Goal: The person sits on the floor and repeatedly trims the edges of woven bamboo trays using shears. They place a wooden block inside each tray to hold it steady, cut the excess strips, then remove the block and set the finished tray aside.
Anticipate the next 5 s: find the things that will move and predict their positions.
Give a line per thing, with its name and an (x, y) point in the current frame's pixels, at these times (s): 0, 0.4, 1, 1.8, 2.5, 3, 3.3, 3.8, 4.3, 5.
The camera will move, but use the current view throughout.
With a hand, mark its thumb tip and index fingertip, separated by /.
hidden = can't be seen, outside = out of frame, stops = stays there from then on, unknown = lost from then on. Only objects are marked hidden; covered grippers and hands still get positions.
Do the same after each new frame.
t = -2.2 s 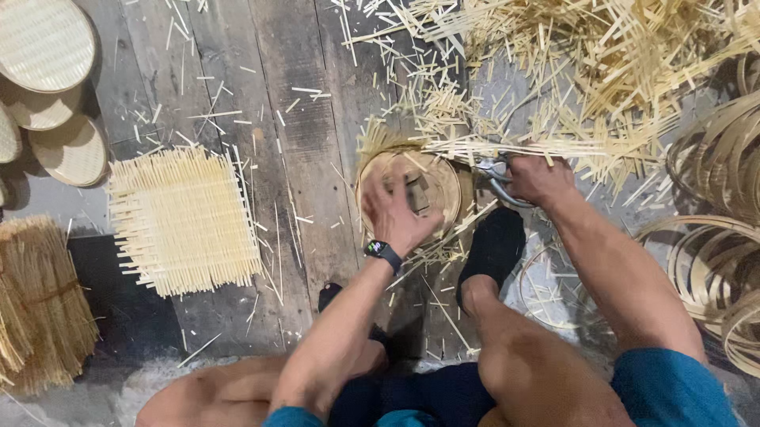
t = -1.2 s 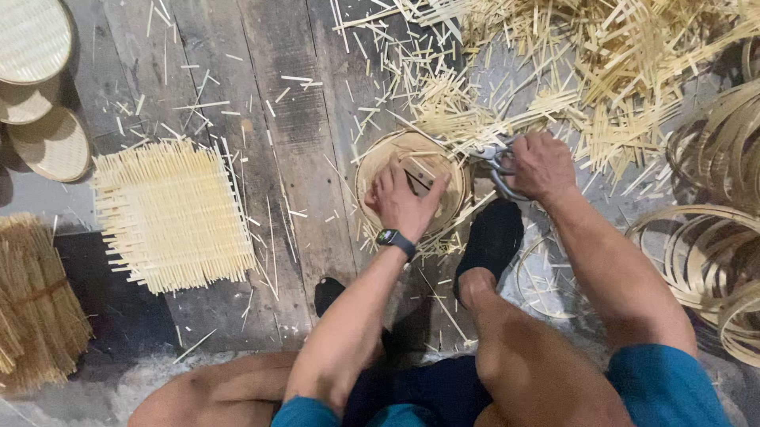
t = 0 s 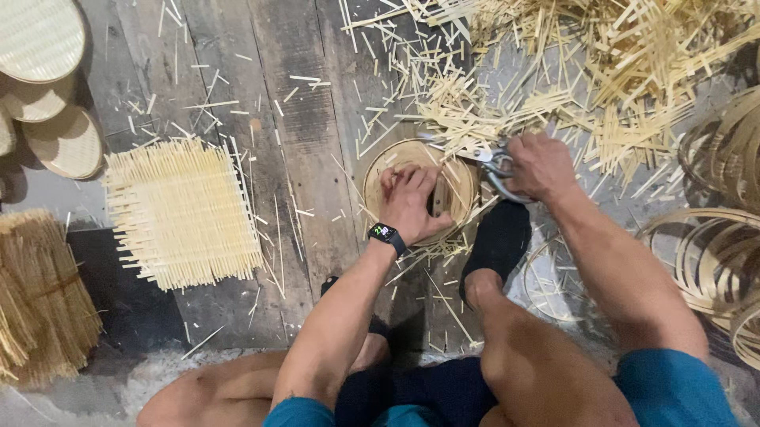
metal shears: (489, 160) (573, 109) stops
round wooden block with handle: (419, 189) (419, 190) (426, 200) (418, 194) (417, 172) (407, 168) (434, 169) (453, 184) (479, 192) (396, 179)
round woven bamboo tray: (419, 191) (417, 189) (423, 192) (422, 191) (419, 166) (410, 162) (428, 151) (406, 173) outside hidden
left hand: (447, 218)/(437, 166) (426, 156)/(415, 126) (444, 150)/(437, 141) (370, 178)/(366, 177) (394, 215)/(389, 203) (375, 208)/(354, 178) (394, 182)/(386, 169) (341, 172)/(345, 166) (290, 127)/(300, 124) (321, 176)/(308, 162)
right hand: (505, 176)/(520, 154) (555, 141)/(607, 122) (467, 181)/(471, 180) (471, 185)/(474, 179) (457, 200)/(456, 196) (469, 184)/(476, 170) (441, 183)/(430, 173) (488, 199)/(459, 177) (514, 213)/(487, 193) (433, 189)/(432, 173)

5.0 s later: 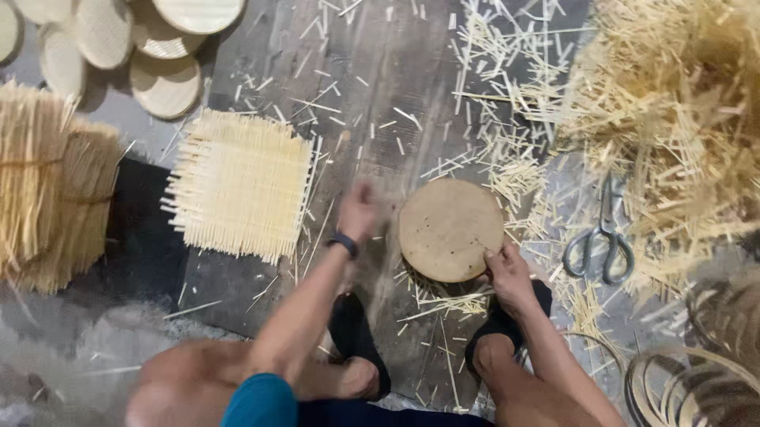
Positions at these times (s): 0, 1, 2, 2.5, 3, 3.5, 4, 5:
woven bamboo mat (tray base): (242, 185) (242, 185) (450, 215) (458, 238) stops
bamboo rim hoop: hidden hidden hidden hidden outside (684, 365) (487, 323) (459, 248)
left hand: (374, 204)/(367, 188) (243, 159)/(239, 141) (395, 219)/(392, 212) (374, 215)/(348, 197) (353, 200)/(328, 179) (545, 346)/(561, 301) (410, 221)/(415, 249) (388, 201)/(399, 212)
right hand: (488, 248)/(485, 236) (499, 250)/(491, 254) (496, 244)/(500, 233) (711, 320)/outside outside outside (652, 297)/(584, 310) (537, 257)/(541, 246)

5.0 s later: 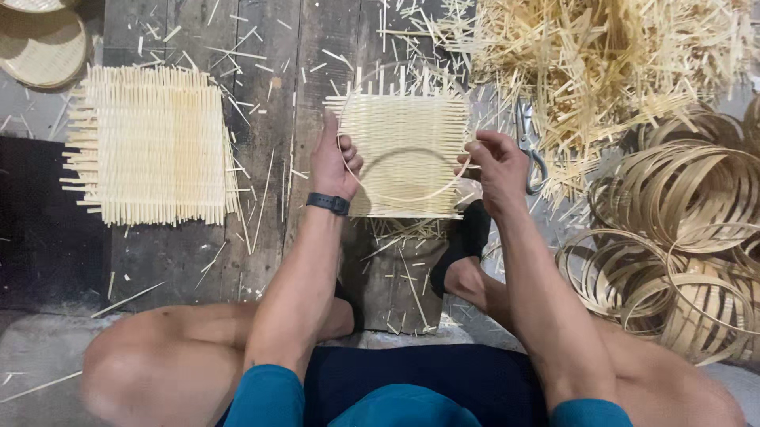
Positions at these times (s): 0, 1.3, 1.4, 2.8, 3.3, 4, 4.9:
woven bamboo mat (tray base): (398, 152) (398, 152) (398, 152) (395, 145) (396, 144) (387, 162) (388, 174)
bamboo rim hoop: (404, 152) (393, 159) (391, 161) (399, 155) (399, 154) (389, 168) (388, 177)
left hand: (327, 116)/(339, 129) (344, 166)/(334, 161) (343, 167)/(334, 161) (384, 117)/(387, 111) (384, 115)/(385, 108) (382, 116)/(383, 114) (380, 116)/(370, 128)
right hand: (472, 144)/(473, 136) (446, 160)/(448, 154) (445, 160)/(449, 153) (367, 215)/(364, 167) (369, 204)/(365, 165) (389, 137)/(389, 116) (417, 121)/(415, 140)

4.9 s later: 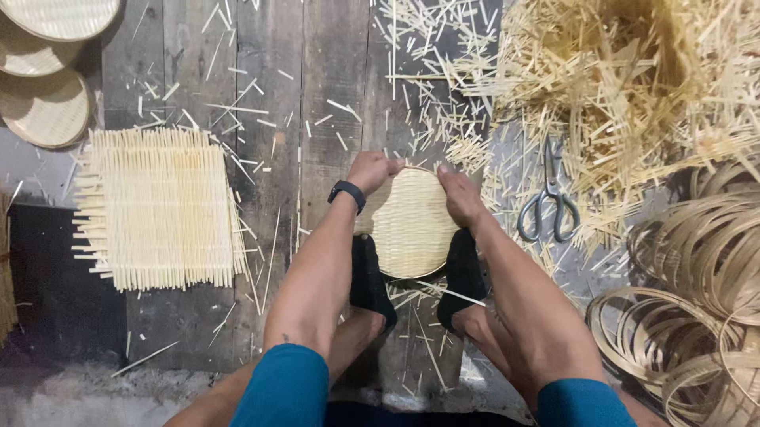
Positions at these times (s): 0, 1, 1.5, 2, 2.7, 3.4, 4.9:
metal shears: (549, 195) (549, 195) (549, 195) (539, 195) (522, 243) (489, 216) (496, 212)
round wooden block with handle: hidden hidden (428, 213) (402, 210) (413, 204) (427, 213) (440, 225)
woven bamboo mat (tray base): (412, 222) (407, 232) (427, 207) (402, 210) (413, 204) (427, 213) (438, 224)
bamboo rim hoop: (412, 222) (407, 231) (427, 206) (402, 210) (413, 204) (427, 213) (438, 224)
left hand: (403, 164)/(392, 175) (364, 199)/(364, 202) (427, 209)/(429, 179) (381, 258)/(382, 228) (436, 227)/(410, 168) (441, 238)/(429, 182) (441, 255)/(459, 198)
right hand: (444, 167)/(442, 183) (408, 175)/(415, 162) (685, 291)/(689, 275) (530, 231)/(548, 221) (508, 258)/(522, 265) (495, 229)/(511, 216) (497, 225)/(519, 213)

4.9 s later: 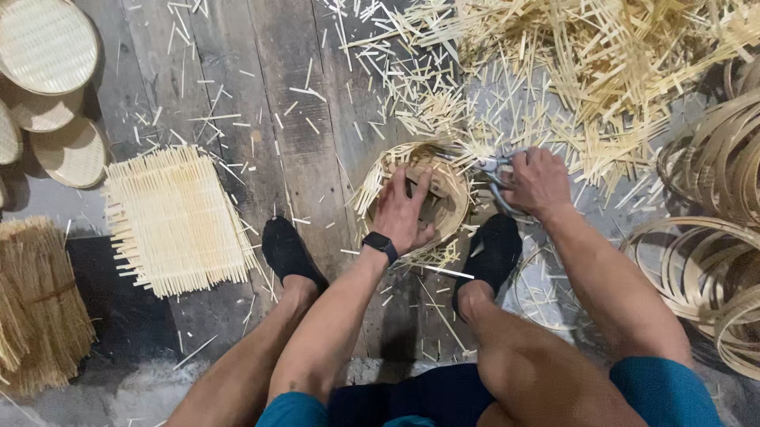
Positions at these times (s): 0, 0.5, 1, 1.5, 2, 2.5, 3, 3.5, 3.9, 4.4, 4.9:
metal shears: (493, 171) (487, 168) (481, 170) (474, 164) (475, 167) (487, 180) (486, 175) (489, 176) (476, 171) (576, 133) (583, 141)
left hand: (428, 230)/(429, 168) (411, 236)/(443, 181) (442, 215)/(384, 174) (430, 234)/(403, 166) (417, 243)/(421, 175) (440, 235)/(418, 169) (430, 234)/(424, 170) (446, 223)/(424, 175) (440, 238)/(436, 184) (430, 207)/(400, 179) (412, 197)/(380, 176)
right hand: (498, 185)/(522, 167) (500, 180)/(514, 156) (487, 188)/(512, 163) (503, 179)/(511, 162) (492, 179)/(508, 166) (501, 184)/(513, 163) (504, 181)/(519, 168) (501, 185)/(519, 168) (499, 181)/(509, 156) (556, 154)/(571, 175) (560, 155)/(579, 163)

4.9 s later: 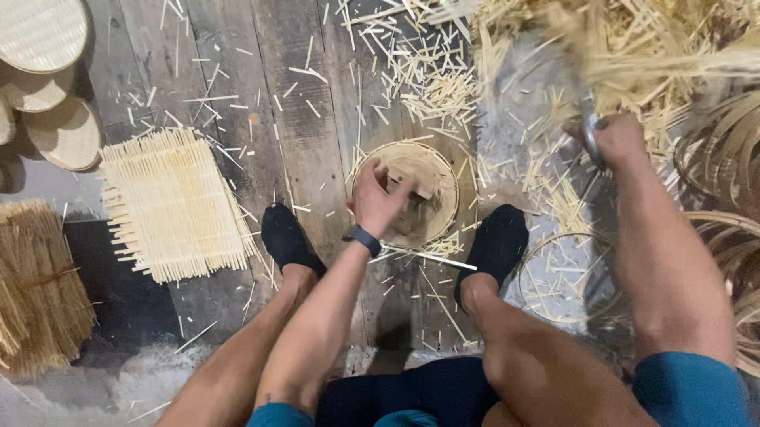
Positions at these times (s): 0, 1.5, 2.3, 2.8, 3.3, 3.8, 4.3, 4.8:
metal shears: (590, 125) (562, 134) stops
round wooden block with handle: (406, 193) (412, 197) (414, 175) (409, 171) (425, 175) (456, 180) (478, 213) (458, 232)
woven bamboo mat (tray base): (406, 193) (412, 195) (415, 176) (409, 171) (410, 167) (394, 174) (368, 184) outside
bamboo rim hoop: (406, 193) (412, 195) (415, 176) (409, 171) (410, 167) (394, 174) (368, 184) outside
left hand: (411, 181)/(378, 159) (360, 173)/(354, 178) (380, 213)/(385, 207) (386, 215)/(390, 209) (383, 191)/(382, 165) (340, 163)/(358, 186) (326, 198)/(334, 198) (271, 131)/(287, 128)
right hand: (564, 139)/(583, 147) (455, 194)/(471, 190) (460, 202)/(458, 205) (450, 198)/(453, 201) (424, 189)/(457, 156) (491, 188)/(462, 167) (516, 229)/(488, 197) (490, 246)/(467, 222)

